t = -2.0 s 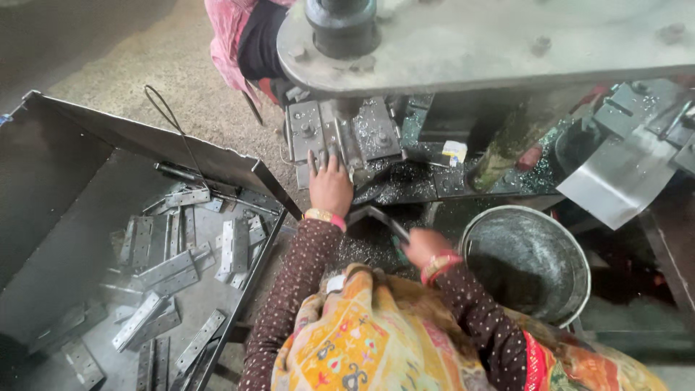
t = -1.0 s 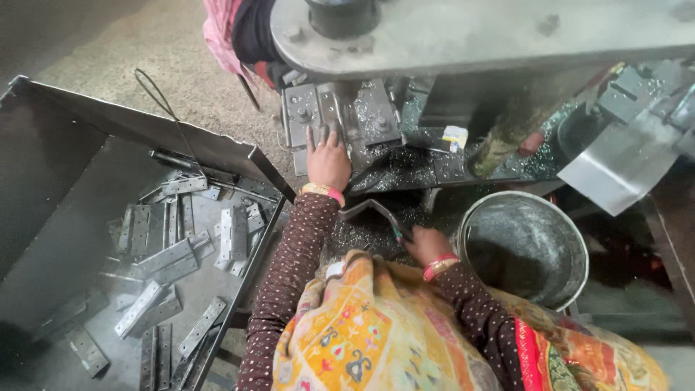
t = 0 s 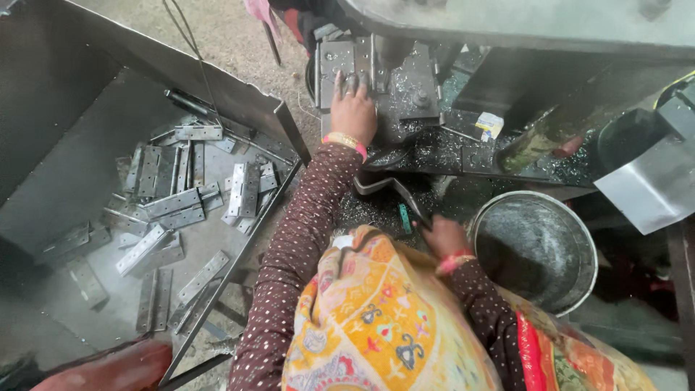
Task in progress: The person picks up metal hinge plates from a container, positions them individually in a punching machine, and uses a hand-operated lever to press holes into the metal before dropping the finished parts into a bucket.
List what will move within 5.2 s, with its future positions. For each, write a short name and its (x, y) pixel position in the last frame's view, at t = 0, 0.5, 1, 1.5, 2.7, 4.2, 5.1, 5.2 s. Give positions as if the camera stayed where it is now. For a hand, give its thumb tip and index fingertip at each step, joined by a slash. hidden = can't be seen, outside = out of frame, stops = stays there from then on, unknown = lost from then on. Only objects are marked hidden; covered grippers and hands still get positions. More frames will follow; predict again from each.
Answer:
steel hinge plate: (243, 190) (243, 190) (235, 180) (278, 130) (376, 112) (371, 77) (372, 93) (384, 122)
left hand: (373, 110)/(368, 105) (289, 166)/(279, 157) (235, 195)/(229, 184) (270, 155)/(260, 131) (374, 144)/(366, 111) (365, 117)/(364, 108) (378, 130)/(371, 109) (383, 155)/(374, 135)
right hand: (417, 223)/(434, 228) (418, 219)/(437, 223) (412, 215)/(433, 220) (409, 218)/(429, 221) (410, 211)/(427, 214) (413, 225)/(427, 228) (415, 216)/(434, 220) (415, 214)/(433, 216)

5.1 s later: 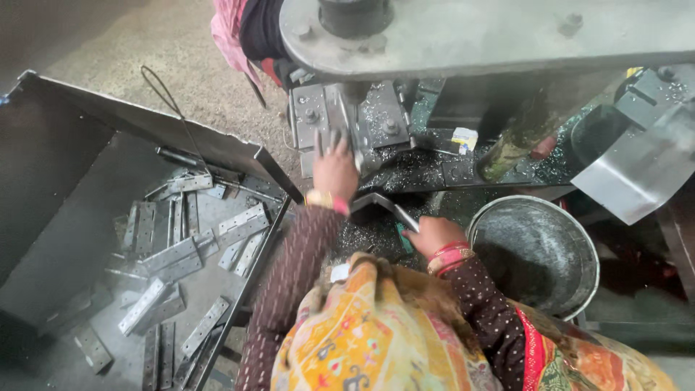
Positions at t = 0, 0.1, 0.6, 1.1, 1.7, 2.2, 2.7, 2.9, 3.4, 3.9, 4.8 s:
steel hinge plate: (345, 122) (360, 147) (338, 145) (331, 139) (341, 132) (340, 119) (338, 108) (340, 102) (340, 96) stops
steel hinge plate: (243, 225) (243, 225) (243, 225) (243, 225) (243, 225) (243, 225) (243, 225) (243, 225) (243, 225) (222, 224) (232, 203)
left hand: (355, 155)/(347, 136) (363, 179)/(352, 161) (340, 152)/(335, 147) (331, 164)/(312, 137) (349, 167)/(339, 142) (344, 149)/(337, 129) (344, 142)/(340, 132) (346, 143)/(342, 128) (343, 129)/(341, 124) (257, 219)/(251, 206) (233, 222)/(217, 206)

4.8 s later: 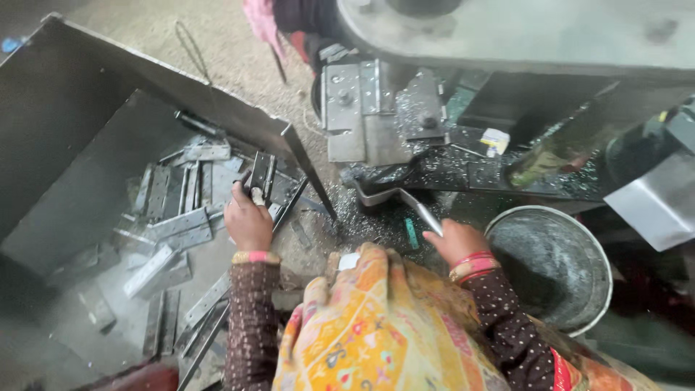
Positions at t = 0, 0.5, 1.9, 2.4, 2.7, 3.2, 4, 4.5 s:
steel hinge plate: (262, 178) (385, 154) (383, 125) (381, 115) (382, 117) (383, 107) (380, 91) (400, 148)
left hand: (256, 198)/(243, 180) (390, 184)/(373, 158) (387, 155)/(375, 141) (379, 147)/(370, 130) (380, 150)/(370, 133) (382, 138)/(376, 121) (376, 118)/(375, 105) (383, 178)/(382, 159)

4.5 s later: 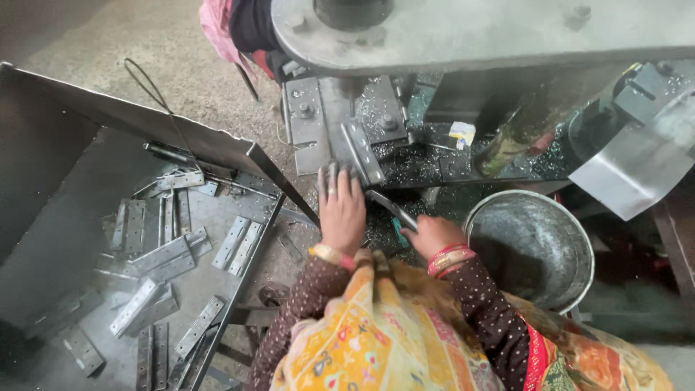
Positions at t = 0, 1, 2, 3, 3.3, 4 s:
steel hinge plate: (363, 153) (346, 148) (352, 131) (347, 112) (342, 104) (335, 101)
left hand: (354, 184)/(351, 166) (353, 178)/(335, 151) (350, 167)/(343, 145) (352, 144)/(348, 132) (351, 148)/(346, 139) (316, 189)/(309, 175)
right hand: (402, 231)/(420, 231) (403, 231)/(421, 232) (403, 238)/(421, 241) (407, 232)/(422, 231) (406, 238)/(420, 239) (412, 241)/(430, 242)

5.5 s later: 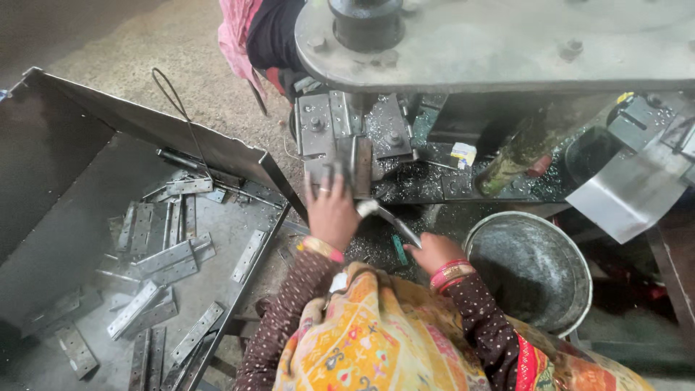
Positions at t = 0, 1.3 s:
steel hinge plate: (355, 166) (351, 134)
left hand: (362, 200)/(345, 173) (358, 164)/(350, 153)

